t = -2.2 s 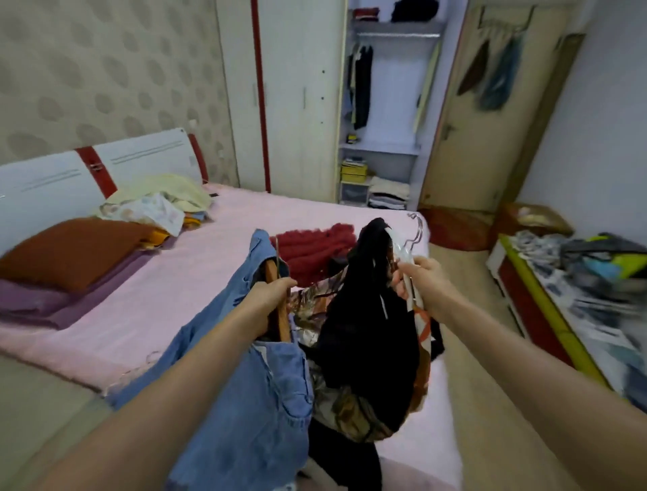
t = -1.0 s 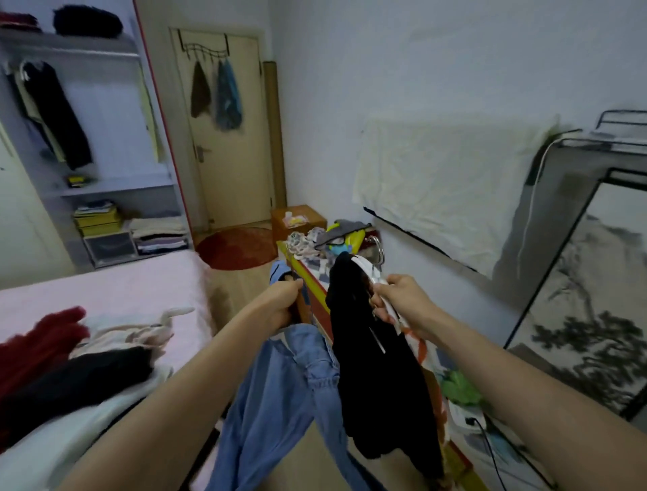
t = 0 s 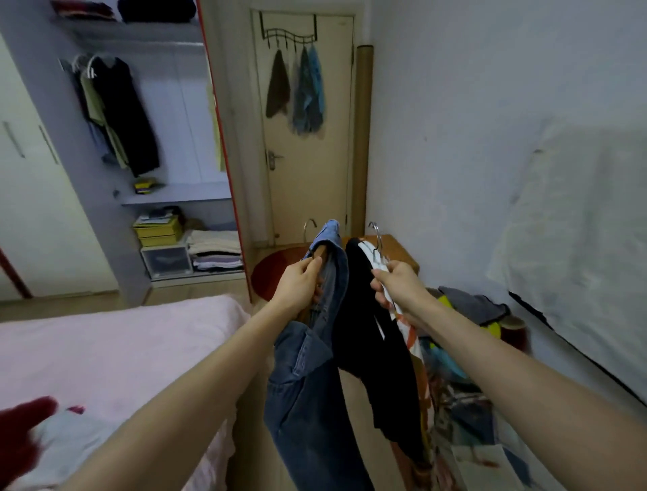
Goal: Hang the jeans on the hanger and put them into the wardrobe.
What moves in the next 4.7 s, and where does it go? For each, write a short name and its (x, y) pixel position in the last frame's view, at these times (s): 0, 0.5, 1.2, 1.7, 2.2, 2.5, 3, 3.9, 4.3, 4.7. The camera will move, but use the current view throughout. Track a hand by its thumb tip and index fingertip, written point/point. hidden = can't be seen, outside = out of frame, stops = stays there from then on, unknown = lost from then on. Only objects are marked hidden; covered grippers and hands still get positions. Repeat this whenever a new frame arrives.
blue denim garment on wooden hanger: (311, 375) (263, 254) (226, 200) (197, 173) (162, 146) (138, 118) (136, 96) (127, 82) stops
black and floral garments on hangers: (389, 359) (315, 260) (258, 201) (218, 181) (181, 155) (168, 129) (165, 105) (154, 89) stops
left hand: (319, 257)/(324, 276) (266, 199)/(270, 209) (210, 158)/(211, 167) (181, 136)/(182, 141) (150, 111)/(151, 114) (132, 88)/(136, 92) (128, 66)/(131, 72) (125, 47)/(125, 53) (130, 56)/(128, 58) (122, 57)/(121, 52)
right hand: (378, 271)/(375, 273) (303, 206)/(302, 208) (241, 159)/(240, 160) (204, 142)/(201, 143) (175, 116)/(173, 115) (160, 92)/(157, 91) (155, 74)/(153, 71) (149, 60)/(148, 60) (152, 60)/(150, 60) (142, 54)/(141, 52)

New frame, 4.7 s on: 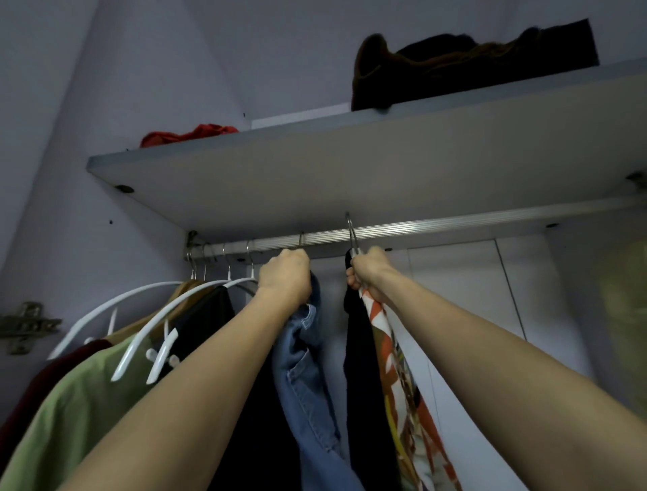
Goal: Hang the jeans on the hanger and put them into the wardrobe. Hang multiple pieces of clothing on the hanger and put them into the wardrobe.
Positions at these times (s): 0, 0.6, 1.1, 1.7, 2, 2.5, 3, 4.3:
blue denim garment on wooden hanger: (306, 395) (261, 400) (204, 421) outside outside hidden hidden hidden
black and floral garments on hangers: (384, 395) (352, 394) (287, 408) (258, 482) (224, 480) hidden hidden hidden
left hand: (296, 278)/(294, 265) (269, 296)/(268, 287) (252, 274)/(246, 293) (287, 297)/(281, 295) (454, 488)/(444, 440) unknown
right hand: (361, 265)/(355, 260) (331, 275)/(328, 285) (282, 276)/(278, 277) (320, 289)/(316, 294) (493, 487)/(491, 479) unknown

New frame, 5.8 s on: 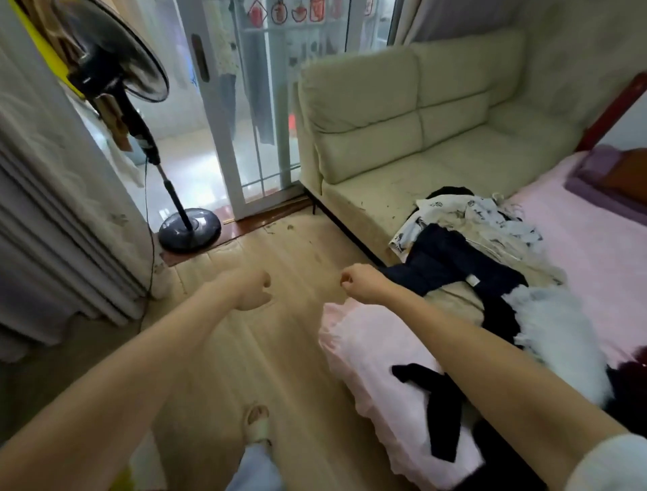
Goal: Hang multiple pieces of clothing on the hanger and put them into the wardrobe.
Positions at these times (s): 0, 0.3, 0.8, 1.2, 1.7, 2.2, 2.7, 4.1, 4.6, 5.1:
beige garments on white hangers: (495, 246) (495, 246) (495, 246) (495, 246) (495, 246) (488, 247) (489, 248) (482, 243) (492, 180) (443, 149)
navy trousers on white hanger: (455, 265) (455, 265) (455, 265) (455, 265) (443, 268) (442, 262) (440, 264) (462, 278) (465, 237) (407, 220)
left hand: (271, 293)/(268, 280) (307, 203)/(308, 201) (398, 174)/(396, 179) (425, 167)/(421, 169) (462, 190)/(464, 196) (490, 222)/(497, 227) (515, 224)/(515, 229) (513, 247)/(513, 245) (528, 154)/(518, 153) (469, 109)/(462, 105)
right hand: (350, 283)/(348, 292) (372, 229)/(371, 238) (445, 222)/(439, 223) (460, 216)/(453, 217) (488, 236)/(489, 242) (519, 250)/(519, 246) (520, 257)/(519, 256) (530, 275)/(530, 275) (516, 212)/(519, 211) (439, 168)/(443, 169)

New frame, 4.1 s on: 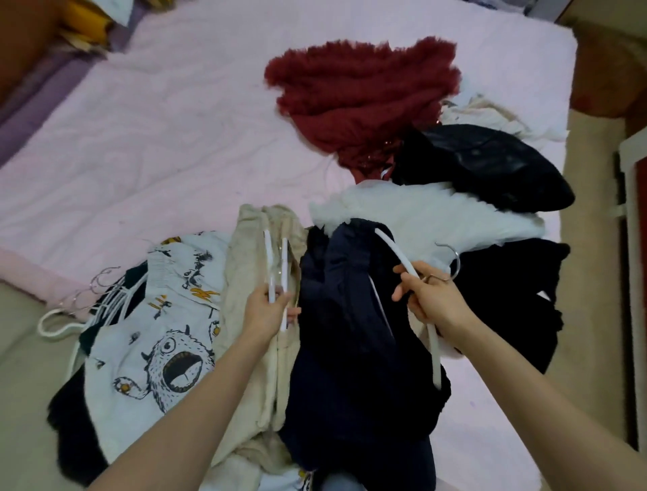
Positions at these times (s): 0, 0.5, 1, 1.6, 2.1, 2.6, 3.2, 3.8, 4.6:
beige garments on white hangers: (261, 339) (203, 427) outside outside outside outside outside outside outside
navy trousers on white hanger: (359, 354) (344, 403) outside outside outside outside outside outside outside
left hand: (286, 294)/(283, 295) (139, 396)/(138, 439) unknown
right hand: (405, 275)/(395, 273) (414, 359)/(401, 350) unknown

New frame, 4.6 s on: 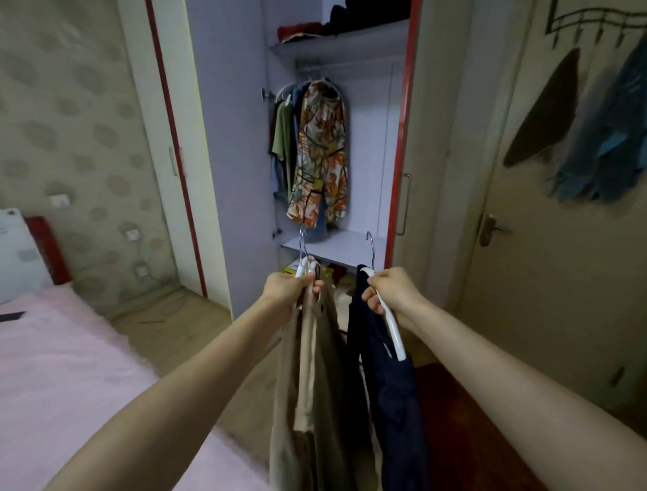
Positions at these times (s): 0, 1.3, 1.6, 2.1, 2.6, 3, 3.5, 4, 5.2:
beige garments on white hangers: (315, 390) (287, 166) (308, 142) (333, 118) (332, 108) (330, 110) (324, 117) (314, 124) hidden
navy trousers on white hanger: (389, 390) (318, 171) (339, 148) (354, 124) (351, 109) (355, 112) (346, 118) (330, 122) hidden
left hand: (312, 276)/(317, 284) (303, 118)/(304, 128) (317, 99)/(316, 107) (336, 82)/(336, 89) (337, 75)/(337, 80) (335, 79)/(330, 82) (325, 81)/(327, 81) (323, 82)/(326, 85) (348, 260)/(352, 263)
right hand: (371, 280)/(366, 284) (326, 123)/(322, 124) (340, 104)/(338, 106) (351, 88)/(350, 89) (352, 72)/(353, 70) (356, 75)/(357, 71) (343, 79)/(345, 80) (330, 80)/(329, 82) (355, 262)/(351, 269)

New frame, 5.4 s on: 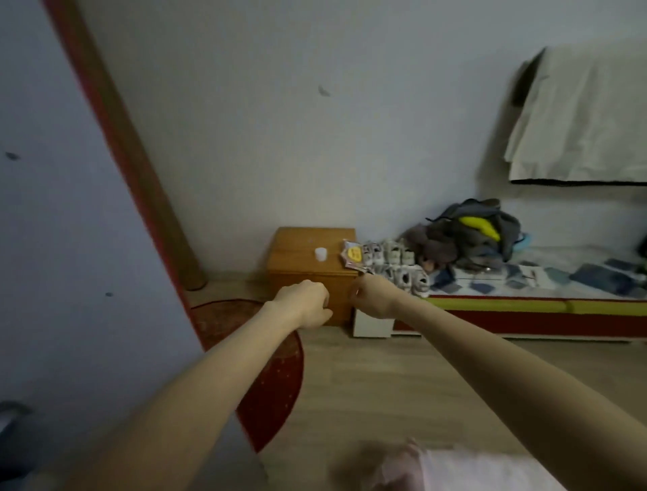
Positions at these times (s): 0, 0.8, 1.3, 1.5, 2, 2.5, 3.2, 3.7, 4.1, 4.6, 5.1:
left hand: (333, 310)/(326, 308) (499, 228)/(488, 228) outside outside outside outside outside unknown
right hand: (354, 296)/(356, 307) (526, 251)/(522, 257) outside outside outside outside outside unknown

